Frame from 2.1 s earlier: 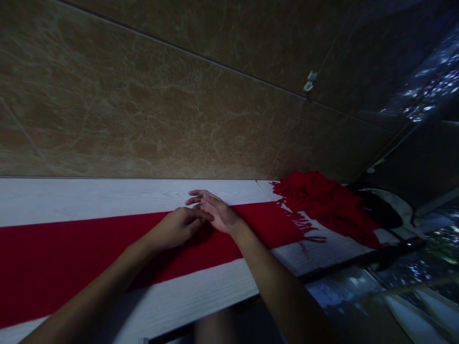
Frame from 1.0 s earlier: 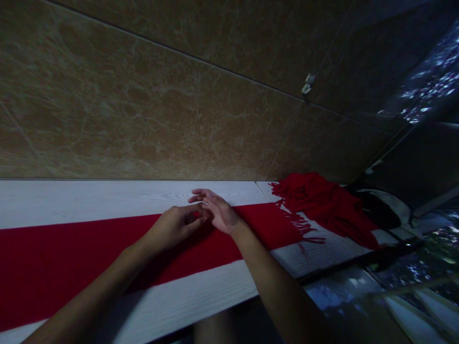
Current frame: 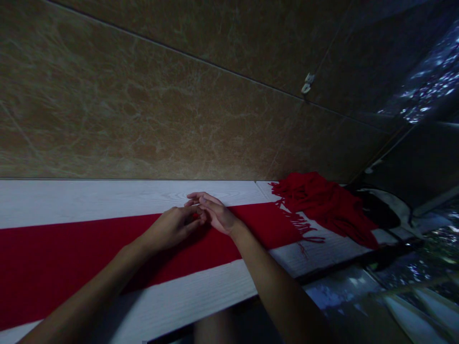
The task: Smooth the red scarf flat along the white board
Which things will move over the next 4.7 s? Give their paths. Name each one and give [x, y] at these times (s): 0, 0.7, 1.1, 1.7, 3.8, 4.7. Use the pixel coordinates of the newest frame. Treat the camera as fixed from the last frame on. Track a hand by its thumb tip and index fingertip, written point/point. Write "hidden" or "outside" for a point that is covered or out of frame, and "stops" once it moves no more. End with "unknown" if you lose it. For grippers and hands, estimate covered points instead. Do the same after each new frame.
left hand: [201, 220]/[203, 223] [203, 218]/[202, 222] [204, 218]/[208, 219] [204, 219]/[207, 217] [100, 244]/[121, 225] [163, 241]/[166, 217]
right hand: [198, 200]/[188, 198] [197, 200]/[188, 199] [204, 194]/[192, 194] [205, 191]/[195, 192] [223, 223]/[225, 207] unknown

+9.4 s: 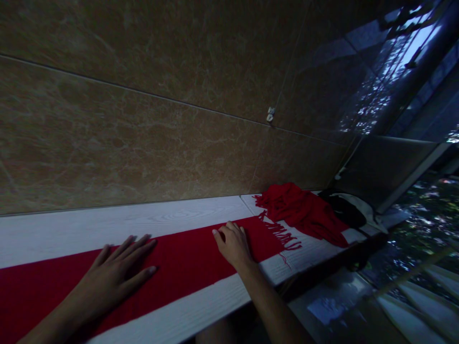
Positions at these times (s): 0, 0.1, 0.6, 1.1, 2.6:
right hand: [215, 230]/[217, 237] [216, 234]/[217, 237] [217, 237]/[215, 234] [214, 236]/[216, 226] [214, 237]/[217, 227]

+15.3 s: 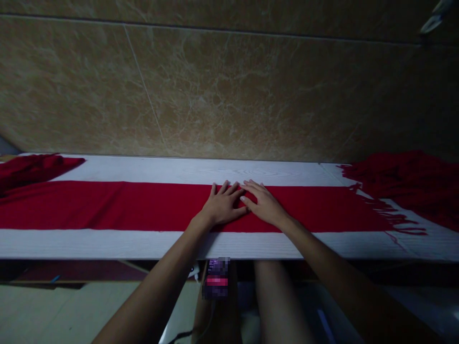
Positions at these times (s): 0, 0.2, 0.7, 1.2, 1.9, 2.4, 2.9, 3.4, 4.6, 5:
right hand: [243, 198]/[238, 189] [245, 192]/[249, 195] [235, 176]/[251, 184] [230, 179]/[245, 187] [232, 178]/[247, 186] [233, 178]/[247, 186] [233, 177]/[248, 185] [232, 178]/[246, 186] [240, 177]/[242, 184] [239, 177]/[242, 185]

